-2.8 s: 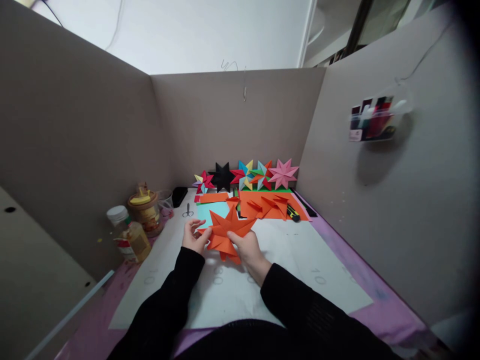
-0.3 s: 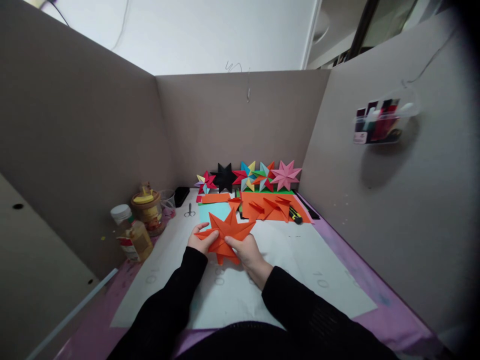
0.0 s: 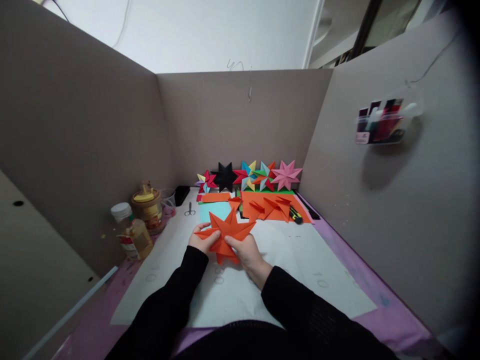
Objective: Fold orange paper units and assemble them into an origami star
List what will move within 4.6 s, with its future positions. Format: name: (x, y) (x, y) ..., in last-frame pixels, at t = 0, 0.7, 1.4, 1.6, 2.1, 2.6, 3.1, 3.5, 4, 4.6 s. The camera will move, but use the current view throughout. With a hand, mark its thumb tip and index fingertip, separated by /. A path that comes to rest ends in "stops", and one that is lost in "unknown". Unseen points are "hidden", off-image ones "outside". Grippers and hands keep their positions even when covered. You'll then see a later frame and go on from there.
partly assembled orange origami star: (224, 234) (224, 232) (231, 226) (229, 226) stops
left hand: (220, 231)/(209, 225) (217, 229)/(206, 224) (215, 232)/(212, 232) (214, 232)/(211, 234) (213, 233)/(213, 229) (218, 237)/(218, 237) (221, 236)/(219, 232) (221, 238)/(218, 236) (218, 234)/(215, 232) (224, 234)/(212, 232)

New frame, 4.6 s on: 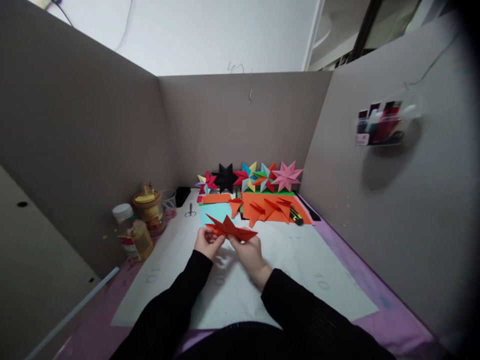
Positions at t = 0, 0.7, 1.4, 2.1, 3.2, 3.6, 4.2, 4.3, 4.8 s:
left hand: (225, 235)/(213, 233) (224, 238)/(220, 233) (191, 230)/(204, 231) (214, 233)/(216, 230) (215, 236)/(212, 230) (216, 236)/(212, 229) (214, 236)/(211, 228) stops

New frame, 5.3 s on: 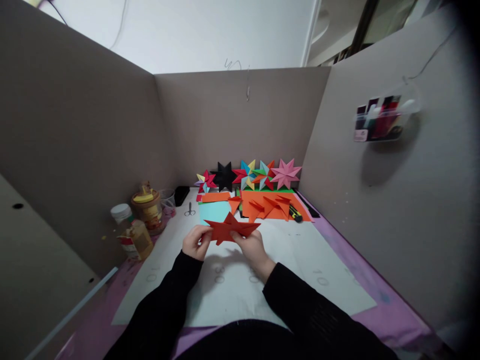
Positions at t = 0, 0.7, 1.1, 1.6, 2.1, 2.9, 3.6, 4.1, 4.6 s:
left hand: (210, 234)/(212, 232) (210, 233)/(213, 228) (211, 235)/(212, 228) (210, 231)/(209, 241) (214, 232)/(212, 239) (214, 229)/(211, 236) (218, 232)/(211, 222) (221, 234)/(210, 228) (209, 228)/(204, 225)

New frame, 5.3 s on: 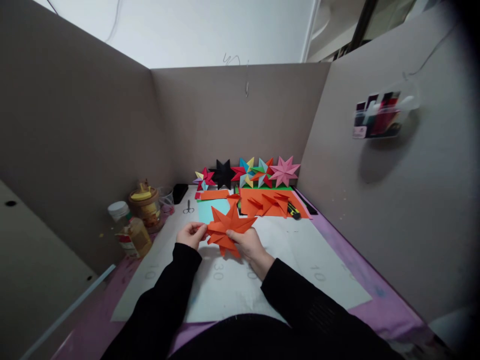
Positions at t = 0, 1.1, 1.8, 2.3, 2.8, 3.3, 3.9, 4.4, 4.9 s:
partly assembled orange origami star: (227, 228) (221, 232) (218, 233) (222, 245) (221, 236) (213, 229) stops
left hand: (208, 225)/(204, 227) (217, 231)/(207, 228) (214, 233)/(213, 229) (220, 244)/(213, 235) (217, 236)/(210, 223) (210, 230)/(198, 223) (216, 233)/(205, 223) (206, 224)/(200, 221) (210, 229)/(210, 230)
right hand: (228, 230)/(229, 224) (225, 234)/(223, 230) (249, 215)/(228, 226) (227, 250)/(225, 245) (225, 241)/(223, 235) (230, 232)/(224, 229) (227, 237)/(217, 236) (227, 236)/(218, 231) (226, 237)/(216, 231)

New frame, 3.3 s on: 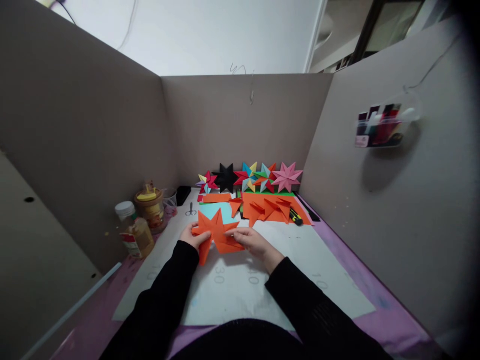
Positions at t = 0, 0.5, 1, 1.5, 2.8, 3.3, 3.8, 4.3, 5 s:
partly assembled orange origami star: (216, 231) (219, 233) (220, 231) (219, 231) (219, 233) (219, 233) (265, 203) (280, 200) (245, 204)
folded orange paper unit: (235, 206) (235, 206) (235, 206) (235, 206) (235, 206) (235, 206) (235, 206) (238, 202) (229, 233)
left hand: (213, 233)/(202, 225) (219, 236)/(208, 225) (209, 227)/(204, 223) (213, 231)/(213, 233) (219, 235)/(205, 223) (219, 235)/(207, 223) (219, 227)/(212, 222) (234, 199)/(235, 197) (223, 230)/(226, 226)
right hand: (234, 235)/(227, 232) (230, 240)/(220, 239) (231, 239)/(222, 233) (229, 240)/(220, 234) (229, 240)/(219, 235) (231, 240)/(221, 235) (279, 210)/(271, 204) (296, 210)/(289, 203) (262, 212)/(250, 207)

